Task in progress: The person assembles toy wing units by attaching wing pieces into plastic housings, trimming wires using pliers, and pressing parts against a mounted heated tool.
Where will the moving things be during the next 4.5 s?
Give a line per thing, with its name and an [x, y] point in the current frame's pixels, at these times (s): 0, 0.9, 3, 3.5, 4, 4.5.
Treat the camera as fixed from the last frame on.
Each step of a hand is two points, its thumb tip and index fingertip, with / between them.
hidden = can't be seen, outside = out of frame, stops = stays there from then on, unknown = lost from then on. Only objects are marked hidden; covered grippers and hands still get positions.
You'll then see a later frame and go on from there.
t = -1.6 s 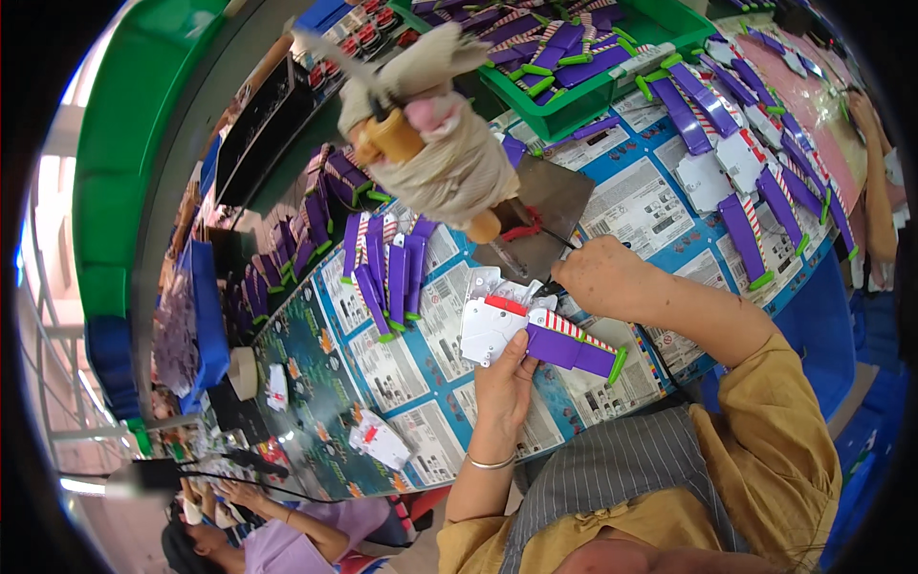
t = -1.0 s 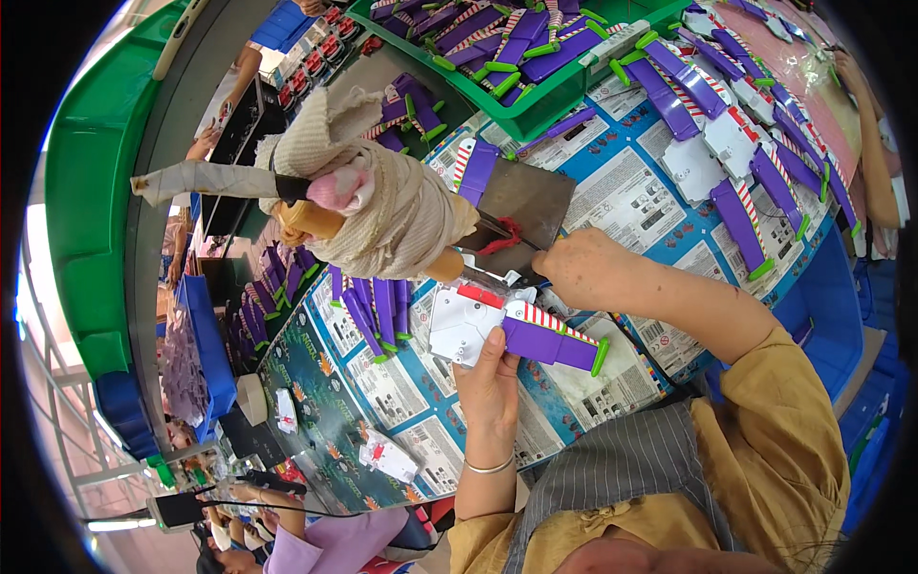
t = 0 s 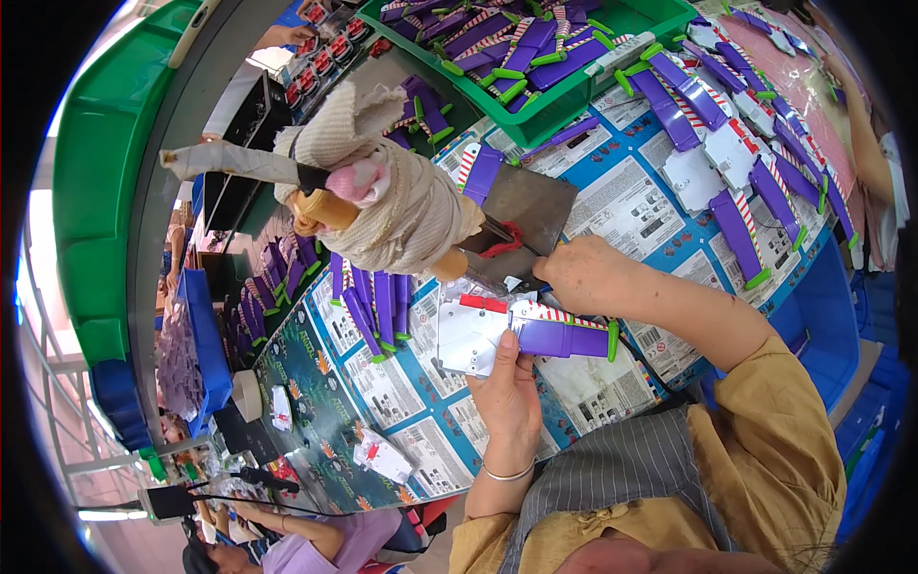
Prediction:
white toy housing with one purple wing attached: [475, 330] [505, 474] [505, 474] [545, 470] [555, 450] [531, 390]
dark-handled pliers: [531, 284] [645, 335] [564, 364] [573, 364] [561, 374] [551, 314]
purple striped wing piece with green tip: [363, 323] [380, 356] [472, 419] [493, 420] [491, 417] [469, 351]
left hand: [505, 334]/[484, 317] [373, 331]/[350, 316] [507, 444]/[510, 430] [527, 409]/[531, 382] [532, 408]/[531, 385] [484, 354]/[507, 332]
right hand: [559, 286]/[556, 280] [649, 328]/[621, 316] [574, 381]/[556, 365] [606, 358]/[585, 349] [597, 357]/[588, 349] [581, 309]/[570, 300]

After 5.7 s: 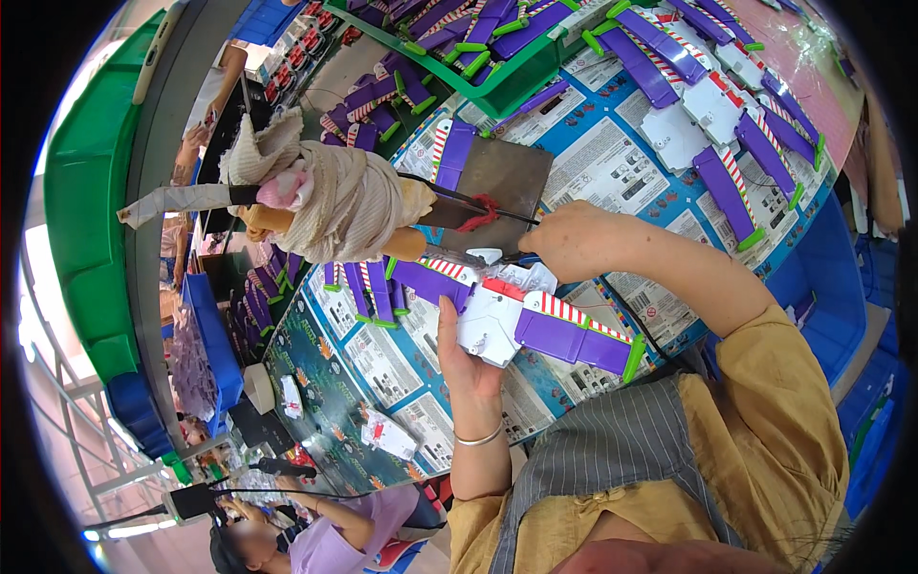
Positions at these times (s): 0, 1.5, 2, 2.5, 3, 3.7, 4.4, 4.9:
white toy housing with one purple wing attached: [496, 317] [575, 362] [630, 314] [741, 77] stops
dark-handled pliers: [519, 257] [578, 312] [685, 282] hidden hidden [663, 392] [621, 350] [587, 365]
purple striped wing piece with green tip: [432, 280] [508, 350] [543, 307] [697, 17] stops
white toy housing with red strip: [387, 433] [476, 409] [477, 395] [497, 368] [514, 364] [481, 386] [481, 386] [518, 381]
purple striped wing piece with green tip: [532, 103] [532, 103] [532, 103] [532, 103] [538, 97] [564, 418] [572, 348] [568, 376]
left hand: [444, 301]/[468, 275] [501, 416]/[480, 400] [510, 407]/[490, 392] [524, 384]/[508, 363] [545, 378]/[522, 354] [558, 412]/[573, 386] [485, 398]/[436, 385] [522, 384]/[507, 351]
right hand: [556, 266]/[542, 250] [624, 306]/[615, 296] [677, 295]/[663, 261] [775, 78]/[767, 59] [582, 99]/[581, 78] [640, 419]/[633, 411] [626, 346]/[593, 342] [594, 358]/[559, 354]

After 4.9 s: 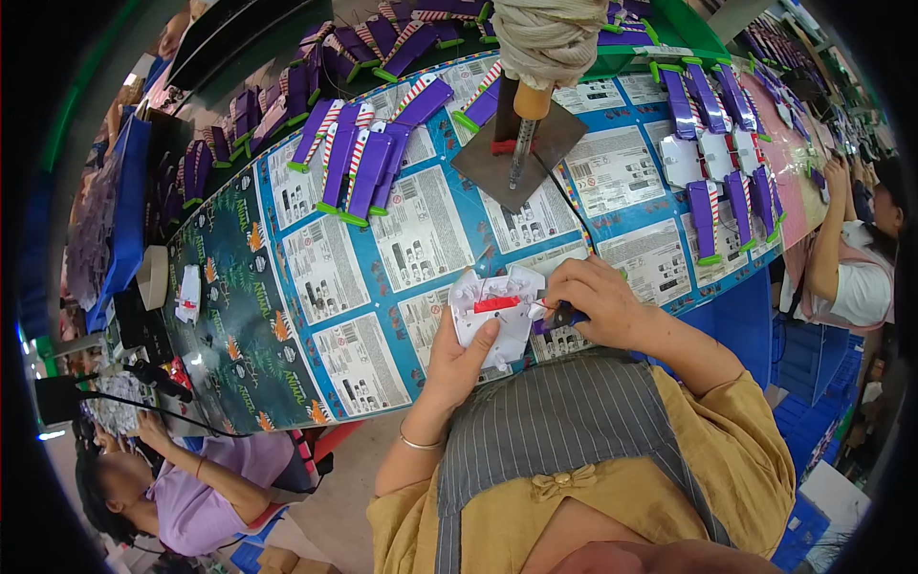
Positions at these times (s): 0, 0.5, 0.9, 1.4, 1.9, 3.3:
dark-handled pliers: [564, 316] [563, 303] [555, 265] [536, 258] [518, 205] [514, 193]
white toy housing with red strip: [495, 314] [494, 314] [478, 289] [477, 282] [465, 220] [468, 205]
purple striped wing piece with green tip: [546, 321] [555, 321] [550, 310] [547, 307] [533, 268] [535, 251]
left hand: [494, 320]/[476, 287] [495, 320]/[477, 278] [510, 309]/[491, 281] [507, 304]/[487, 277] [485, 243]/[468, 223] [489, 226]/[463, 206]
right hand: [567, 314]/[545, 296] [555, 310]/[535, 278] [555, 284]/[555, 255] [566, 261]/[564, 248] [551, 210]/[545, 201] [549, 206]/[540, 199]

